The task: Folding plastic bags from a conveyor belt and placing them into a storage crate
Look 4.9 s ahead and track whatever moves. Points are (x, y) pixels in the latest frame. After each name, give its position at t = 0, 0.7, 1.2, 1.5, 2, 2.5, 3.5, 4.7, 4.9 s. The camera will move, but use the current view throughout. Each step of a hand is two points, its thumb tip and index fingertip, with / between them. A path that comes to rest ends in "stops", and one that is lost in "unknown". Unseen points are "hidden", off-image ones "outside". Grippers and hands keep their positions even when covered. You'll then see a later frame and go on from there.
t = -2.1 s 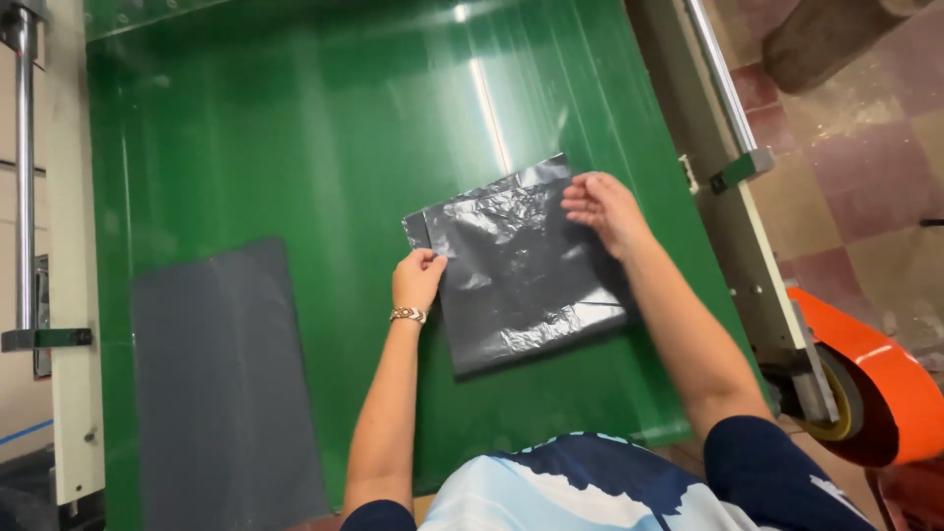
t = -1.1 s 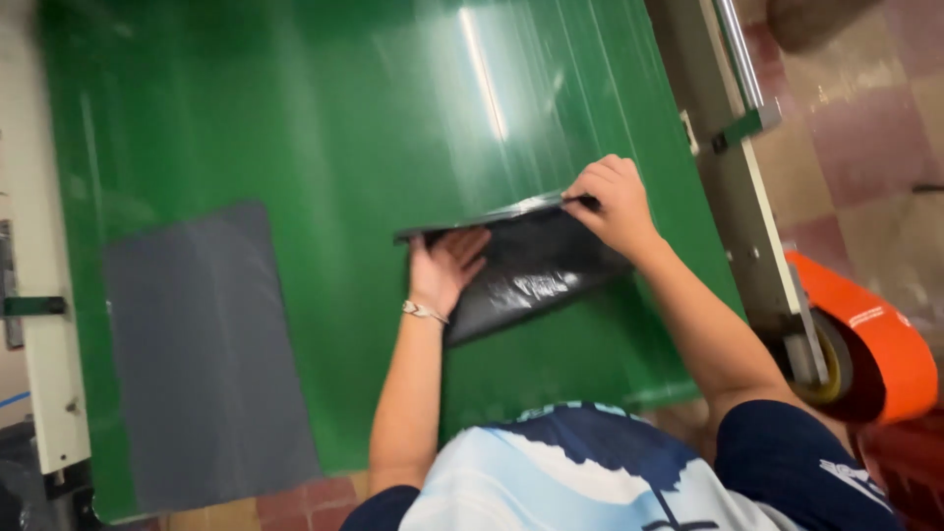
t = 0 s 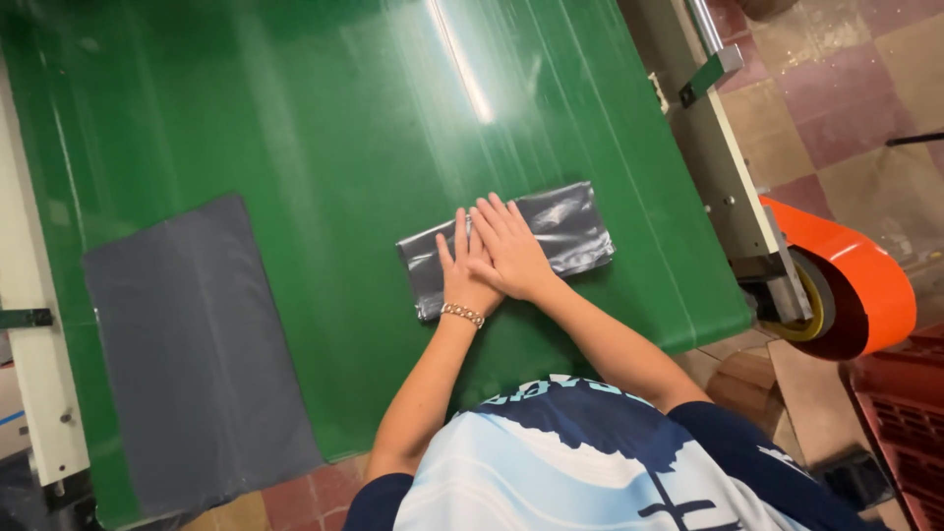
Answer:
black plastic bag: (506, 251) (535, 274) (564, 250) (544, 259) stops
black plastic bag: (196, 354) (196, 354) (196, 354) (196, 354) (196, 354) (216, 369) (254, 282) (250, 313) (237, 320)
left hand: (507, 260)/(492, 219) (531, 311)/(519, 307) (525, 240)/(504, 245) (461, 271)/(440, 270) (181, 507)/(166, 515) outside (142, 305)/(100, 293) (119, 340)/(117, 327) (128, 358)/(87, 343)
right hand: (468, 263)/(475, 212) (524, 345)/(513, 328) (591, 264)/(579, 263) (602, 296)/(612, 281) (331, 477)/(266, 493) (264, 489)/(238, 481) (237, 223)/(245, 194) (258, 351)/(240, 356) (242, 371)/(237, 367)

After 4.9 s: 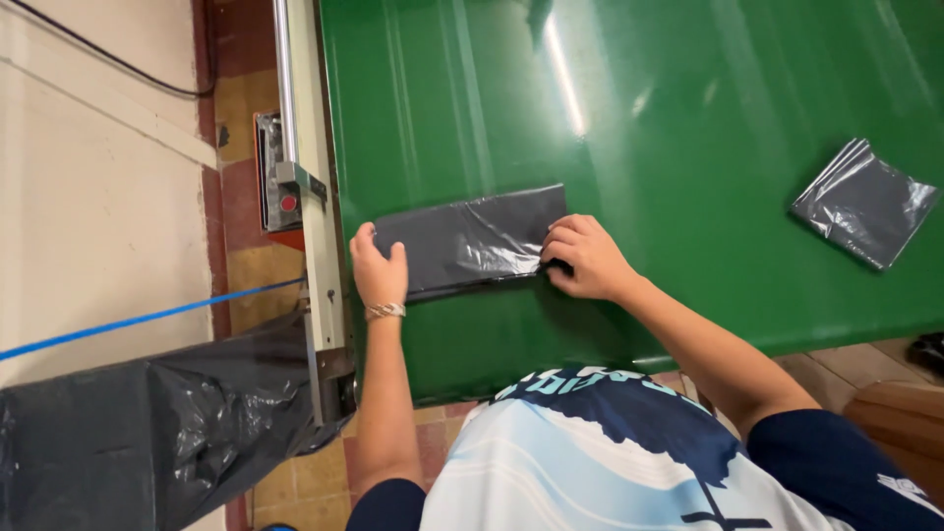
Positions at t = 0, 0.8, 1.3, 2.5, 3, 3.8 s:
black plastic bag: (469, 240) (475, 244) (475, 250) (515, 261) (701, 238) (791, 215)
left hand: (398, 248)/(371, 224) (429, 303)/(420, 309) (434, 315)/(427, 320) (506, 249)/(481, 242) (748, 215)/(739, 195) (825, 181)/(803, 165)
right hand: (544, 268)/(547, 261) (471, 321)/(451, 266) (449, 322)/(438, 271) (543, 276)/(539, 278) (783, 237)/(797, 220) (892, 208)/(937, 185)

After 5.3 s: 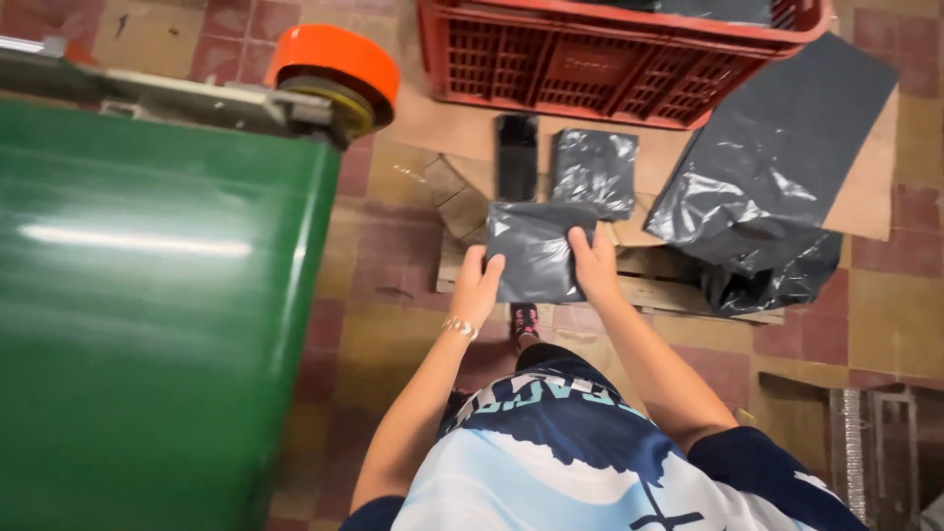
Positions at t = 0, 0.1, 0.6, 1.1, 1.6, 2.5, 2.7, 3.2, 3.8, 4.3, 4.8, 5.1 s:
black plastic bag: (538, 252) (577, 218) (607, 161) (607, 166) (638, 187) outside outside outside outside outside hidden hidden
stack of folded black plastic bags: (594, 173) (594, 173) (598, 178) (602, 183) (629, 199) hidden hidden hidden hidden hidden hidden hidden
left hand: (500, 255)/(493, 250) (536, 222)/(527, 221) (580, 167)/(560, 159) (601, 148)/(560, 159) (624, 156)/(580, 144) outside outside outside outside (495, 182)/(480, 173) (311, 390)/(293, 375) (274, 409)/(270, 386)
right hand: (576, 225)/(574, 216) (612, 194)/(610, 186) (629, 148)/(636, 149) (628, 156)/(633, 160) (644, 193)/(653, 168) outside outside outside outside (523, 179)/(514, 183) (321, 241)/(334, 223) (333, 239)/(335, 230)

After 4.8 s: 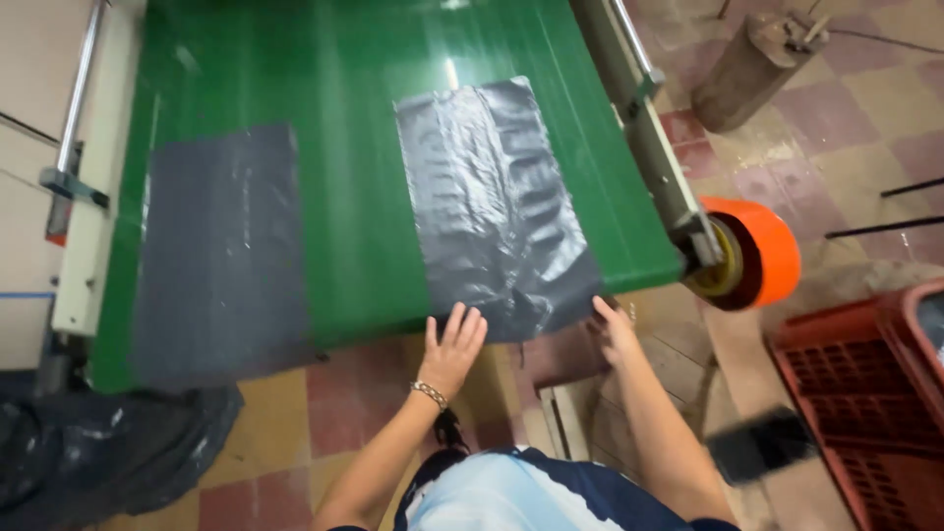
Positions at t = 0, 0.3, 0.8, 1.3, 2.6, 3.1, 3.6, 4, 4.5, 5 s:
black plastic bag: (494, 211) (496, 211) (479, 198) (483, 193) (475, 207) (482, 207) (480, 220) (502, 219) (488, 214) (488, 214)
left hand: (474, 339)/(486, 322) (456, 318)/(475, 309) (443, 285)/(444, 278) (418, 145)/(408, 153) (410, 201)/(390, 178) (472, 217)/(451, 180) (457, 274)/(449, 272) (469, 199)/(455, 210) (283, 271)/(280, 277) (160, 385)/(166, 391)
right hand: (590, 294)/(601, 295) (590, 301)/(594, 297) (607, 248)/(614, 220) (520, 100)/(528, 100) (525, 228)/(526, 211) (475, 205)/(492, 168) (453, 272)/(446, 241) (523, 237)/(517, 234) (417, 290)/(420, 312) (297, 373)/(321, 373)

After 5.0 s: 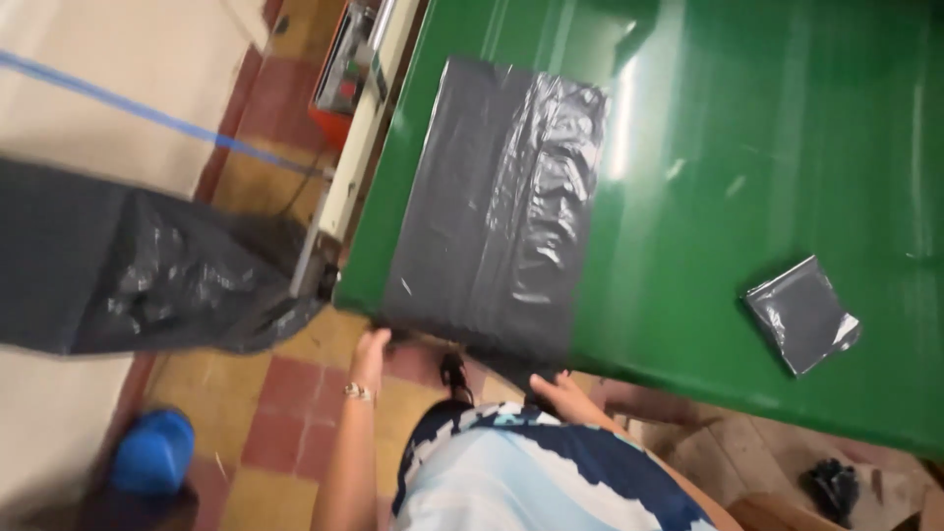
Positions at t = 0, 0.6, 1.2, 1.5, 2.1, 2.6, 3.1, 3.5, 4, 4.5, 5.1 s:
black plastic bag: (494, 218) (517, 164) (519, 165) (513, 162) (510, 181) (504, 183) (512, 238) (535, 226) (603, 248) (794, 305) (777, 316)
left hand: (391, 327)/(378, 325) (429, 122)/(450, 125) (493, 118)/(491, 106) (451, 85)/(490, 119) (471, 157)/(457, 117) (451, 214)/(450, 172) (504, 218)/(498, 242) (521, 203)/(499, 194) (596, 232)/(608, 214) (799, 279)/(818, 259) (790, 289)/(780, 265)
right hand: (527, 377)/(532, 376) (624, 161)/(600, 170) (576, 118)/(594, 102) (577, 124)/(579, 100) (538, 219)/(542, 199) (550, 182)/(585, 145) (509, 278)/(506, 259) (553, 242)/(548, 237) (620, 281)/(617, 270) (846, 333)/(884, 324) (829, 341)/(897, 328)

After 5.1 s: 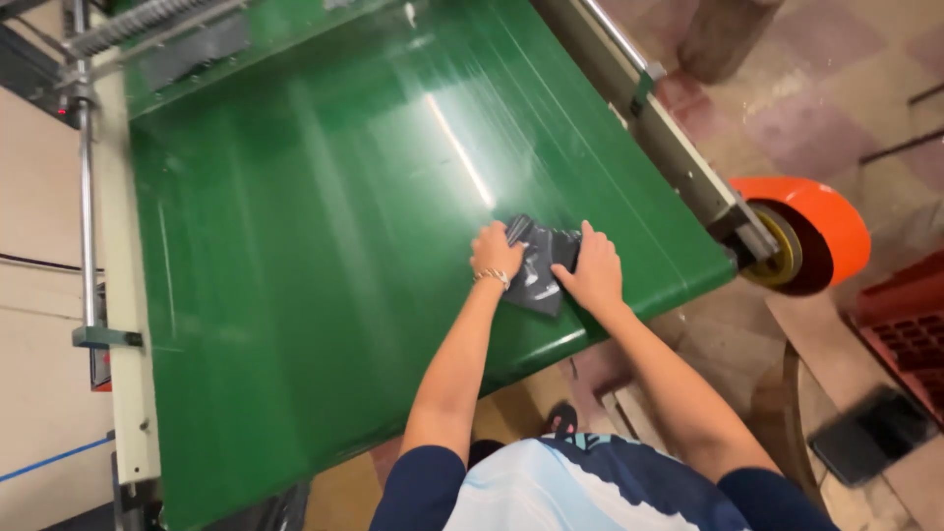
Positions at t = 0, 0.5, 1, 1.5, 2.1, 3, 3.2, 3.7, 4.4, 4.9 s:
black plastic bag: (540, 265) (502, 387) (579, 453) outside outside hidden hidden hidden hidden hidden
left hand: (522, 243)/(506, 231) (496, 369)/(489, 353) (527, 463)/(514, 471) outside outside outside outside outside outside outside
right hand: (553, 268)/(586, 223) (509, 381)/(500, 352) (604, 451)/(614, 444) outside outside outside outside outside (16, 432)/(41, 401) (81, 393)/(99, 364)

